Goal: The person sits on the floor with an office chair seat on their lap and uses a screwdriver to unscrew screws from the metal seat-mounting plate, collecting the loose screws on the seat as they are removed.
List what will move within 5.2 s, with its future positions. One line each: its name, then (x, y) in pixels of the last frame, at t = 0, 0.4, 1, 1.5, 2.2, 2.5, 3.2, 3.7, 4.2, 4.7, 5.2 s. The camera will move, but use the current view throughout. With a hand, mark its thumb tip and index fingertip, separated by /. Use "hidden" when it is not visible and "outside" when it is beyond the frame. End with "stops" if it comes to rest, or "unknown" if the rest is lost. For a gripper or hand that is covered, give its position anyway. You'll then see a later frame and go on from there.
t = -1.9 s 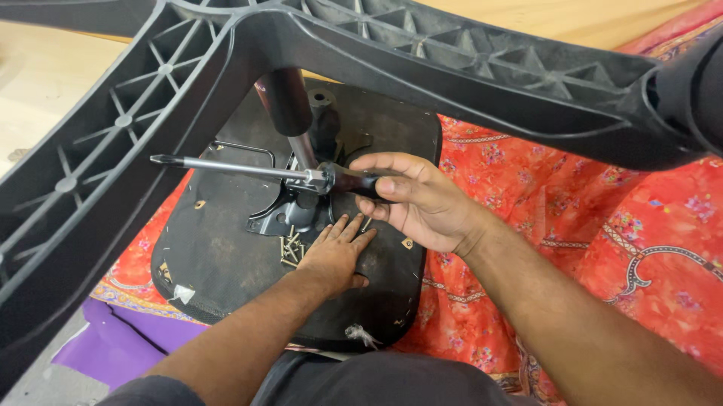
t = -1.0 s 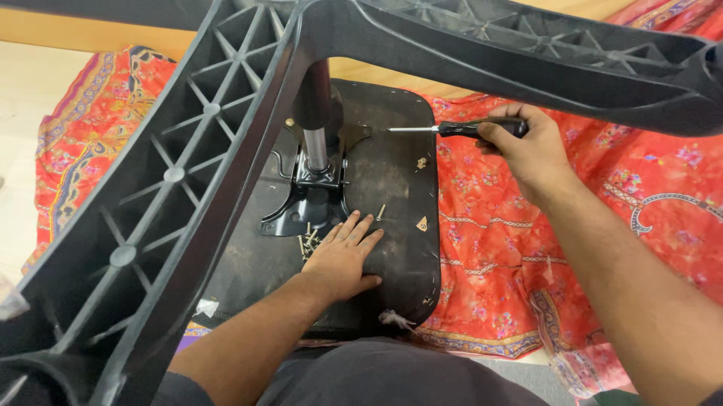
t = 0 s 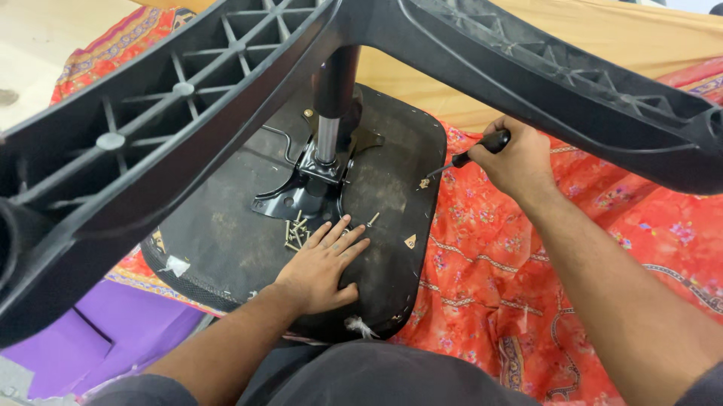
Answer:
black-handled screwdriver: (467, 157) (466, 159) (467, 160) (464, 171) (458, 168) (405, 188) (491, 153) (508, 141) (452, 170) (484, 175) (473, 175)
right hand: (472, 149)/(491, 142) (472, 149)/(490, 142) (478, 144)/(495, 132) (478, 152)/(488, 154) (470, 158)/(474, 156) (448, 199)/(438, 190) (464, 199)/(446, 173) (485, 189)/(462, 161) (480, 192)/(469, 179) (505, 168)/(518, 164) (489, 168)/(503, 162)

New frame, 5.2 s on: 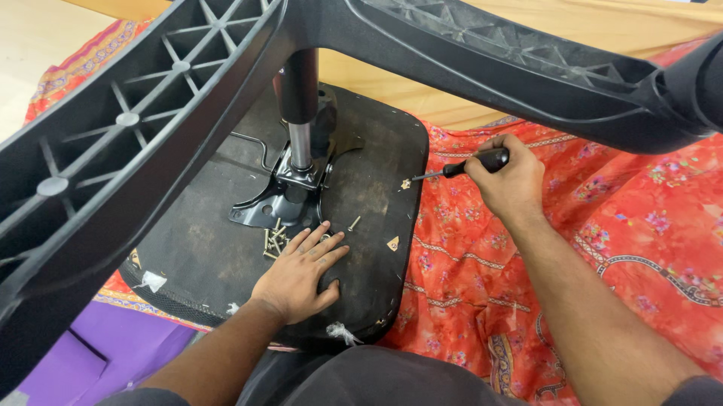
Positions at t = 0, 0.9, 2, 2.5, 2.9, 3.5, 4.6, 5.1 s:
black-handled screwdriver: (456, 169) (439, 155) (435, 152) (434, 152) (433, 153) (433, 144) (435, 149) (439, 149)
right hand: (471, 161)/(486, 154) (453, 137)/(464, 121) (466, 122)/(450, 114) (449, 124)/(451, 111) (453, 125)/(460, 115) (451, 120)/(454, 111) (453, 127)/(466, 112) (458, 134)/(464, 111)

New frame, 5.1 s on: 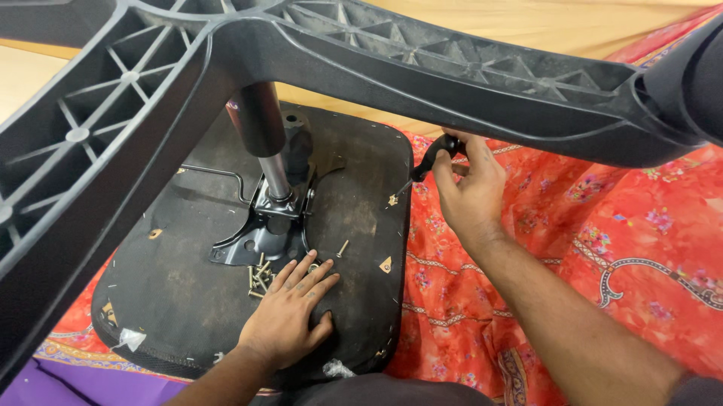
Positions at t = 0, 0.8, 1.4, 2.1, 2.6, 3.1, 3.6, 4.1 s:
right hand: (442, 150)/(446, 126) (438, 149)/(448, 133) (432, 156)/(439, 137) (441, 158)/(451, 141) (438, 159)/(454, 140) (440, 163)/(451, 146) (453, 161)/(456, 145) (443, 157)/(452, 142)

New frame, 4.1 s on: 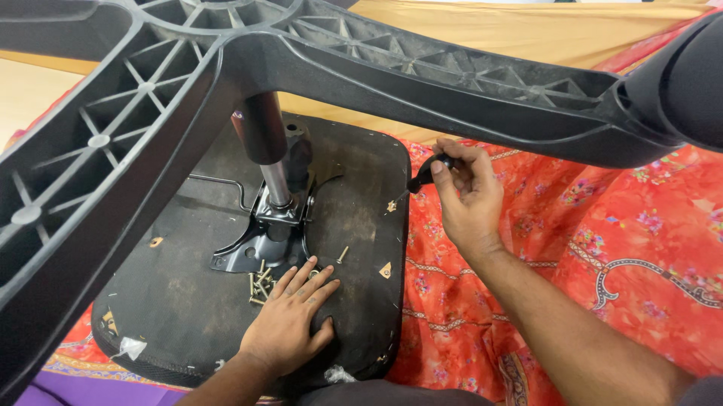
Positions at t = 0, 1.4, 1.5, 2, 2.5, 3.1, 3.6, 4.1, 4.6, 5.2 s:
left hand: (331, 323)/(337, 278) (331, 325)/(337, 278) (331, 325)/(337, 278) (332, 324)/(337, 278) (332, 324)/(338, 278) (332, 324)/(336, 279) (331, 323)/(337, 278) (332, 323)/(337, 277) (331, 324)/(337, 278) (292, 305)/(273, 268)
right hand: (438, 164)/(447, 149) (458, 131)/(444, 146) (453, 134)/(442, 142) (465, 141)/(446, 149) (454, 130)/(445, 133) (454, 131)/(446, 139) (462, 139)/(442, 144) (439, 134)/(432, 142) (444, 151)/(440, 158) (425, 171)/(436, 160)

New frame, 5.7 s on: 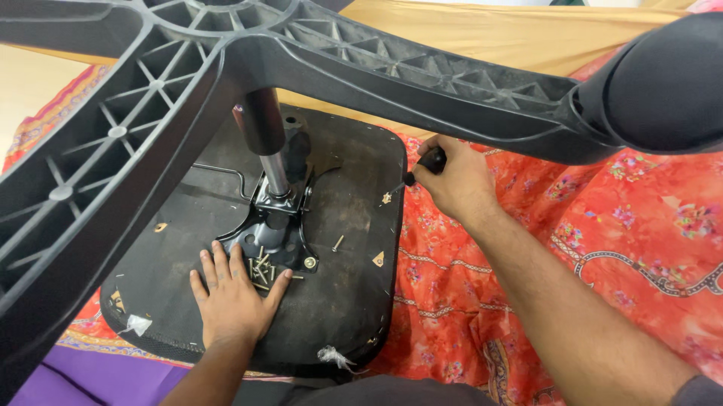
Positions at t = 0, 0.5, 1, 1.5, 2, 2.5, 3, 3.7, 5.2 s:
right hand: (417, 171)/(426, 154) (413, 168)/(421, 156) (431, 173)/(441, 160) (431, 165)/(451, 145) (434, 158)/(443, 141) (435, 162)/(445, 139) (425, 164)/(432, 144) (430, 163)/(436, 146) (449, 156)/(447, 147)

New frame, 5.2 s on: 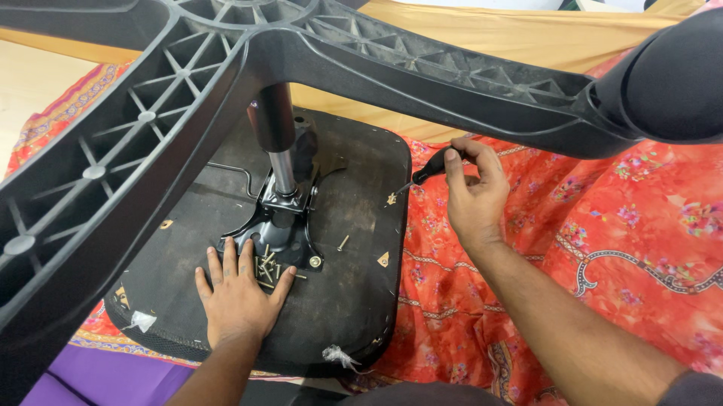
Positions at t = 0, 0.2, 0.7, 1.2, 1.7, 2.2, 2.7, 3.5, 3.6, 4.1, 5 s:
right hand: (453, 153)/(452, 144) (456, 152)/(459, 139) (465, 147)/(454, 142) (460, 144)/(439, 142) (450, 146)/(440, 138) (453, 146)/(442, 141) (455, 144)/(448, 145) (445, 143)/(447, 130) (445, 143)/(447, 130) (450, 142)/(447, 135) (456, 141)/(444, 139)

